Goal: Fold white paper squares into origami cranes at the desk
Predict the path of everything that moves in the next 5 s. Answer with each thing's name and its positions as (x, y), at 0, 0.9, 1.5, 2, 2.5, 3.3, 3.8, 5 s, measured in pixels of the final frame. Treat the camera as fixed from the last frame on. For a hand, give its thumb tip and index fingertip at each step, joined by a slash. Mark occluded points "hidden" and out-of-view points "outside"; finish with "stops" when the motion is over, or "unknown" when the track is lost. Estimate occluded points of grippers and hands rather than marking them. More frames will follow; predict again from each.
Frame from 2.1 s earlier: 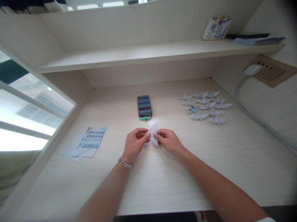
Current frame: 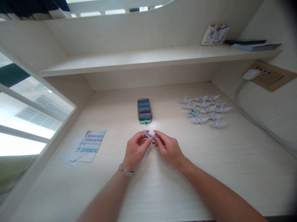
folded white paper square: (150, 136) (157, 142) (159, 145) (160, 146) (160, 147) (155, 139) (154, 136) (154, 140)
right hand: (157, 139)/(153, 131) (160, 142)/(154, 136) (157, 143)/(155, 139) (158, 143)/(154, 140) (156, 144)/(155, 140) (160, 133)/(156, 132) (157, 139)/(159, 127) (158, 137)/(154, 132)

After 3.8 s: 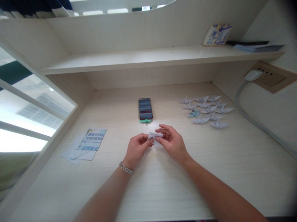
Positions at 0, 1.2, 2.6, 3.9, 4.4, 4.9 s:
left hand: (154, 141)/(154, 139) (154, 142)/(153, 135) (158, 146)/(155, 137) (160, 146)/(156, 139) (158, 145)/(152, 136) (155, 140)/(148, 133)
right hand: (158, 138)/(160, 127) (159, 137)/(155, 131) (160, 134)/(158, 135) (161, 132)/(159, 133) (160, 132)/(159, 131) (156, 139)/(157, 133)

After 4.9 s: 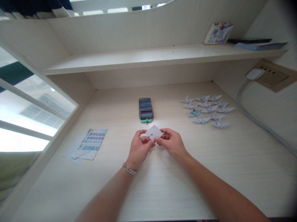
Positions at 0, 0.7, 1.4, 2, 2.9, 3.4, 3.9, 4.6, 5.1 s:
folded white paper square: (154, 133) (155, 133) (156, 142) (157, 151) (156, 149) (156, 142) (156, 145) (157, 149) (164, 141)
left hand: (156, 140)/(148, 133) (154, 140)/(149, 131) (151, 137)/(152, 137) (154, 141)/(154, 143) (153, 143)/(154, 144) (153, 140)/(152, 139) (154, 141)/(155, 141) (155, 142)/(157, 143) (152, 139)/(153, 139)
right hand: (156, 139)/(157, 132) (158, 137)/(160, 131) (159, 136)/(158, 137) (160, 142)/(158, 145) (159, 140)/(158, 143) (160, 136)/(159, 139) (157, 140)/(156, 141) (157, 140)/(156, 142) (165, 131)/(165, 134)

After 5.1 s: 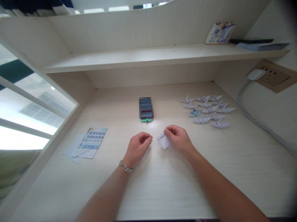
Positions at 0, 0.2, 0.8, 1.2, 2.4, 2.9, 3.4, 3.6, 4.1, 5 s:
folded white paper square: (164, 141) (160, 146) (161, 143) (161, 143) (157, 136) (154, 137) (153, 137) (151, 140) (152, 141) (153, 143)
left hand: (152, 139)/(153, 139) (157, 142)/(157, 143) (154, 141)/(156, 140) (155, 142)/(157, 143) (156, 141)/(155, 140) (154, 140)/(153, 138) (152, 140)/(151, 137) (150, 140)/(149, 138) (149, 139)/(147, 137) (151, 138)/(151, 137)
right hand: (165, 131)/(165, 134) (160, 135)/(159, 138) (158, 136)/(157, 138) (159, 135)/(159, 137) (159, 135)/(158, 136) (159, 136)/(158, 133) (158, 139)/(159, 136) (159, 141)/(159, 141) (160, 141)/(159, 142) (156, 141)/(156, 142)

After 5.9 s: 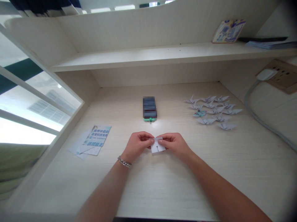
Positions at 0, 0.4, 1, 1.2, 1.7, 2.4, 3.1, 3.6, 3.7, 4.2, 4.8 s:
left hand: (155, 140)/(155, 139) (153, 141)/(154, 139) (154, 142)/(156, 142) (156, 144)/(157, 143) (154, 141)/(156, 139) (154, 141)/(155, 140) (155, 143)/(157, 142) (155, 143)/(157, 141) (155, 142)/(157, 141) (154, 138)/(155, 134) (154, 137)/(154, 131)

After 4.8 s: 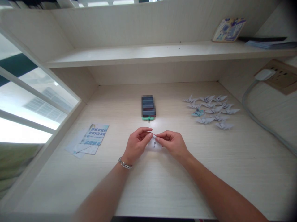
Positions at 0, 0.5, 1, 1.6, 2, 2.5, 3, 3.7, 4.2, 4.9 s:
right hand: (157, 139)/(156, 138) (156, 141)/(154, 139) (156, 140)/(155, 138) (156, 140)/(155, 139) (156, 142)/(156, 140) (156, 141)/(155, 141) (156, 142)/(157, 141) (155, 142)/(155, 141) (156, 142)/(155, 141) (155, 141)/(153, 144)

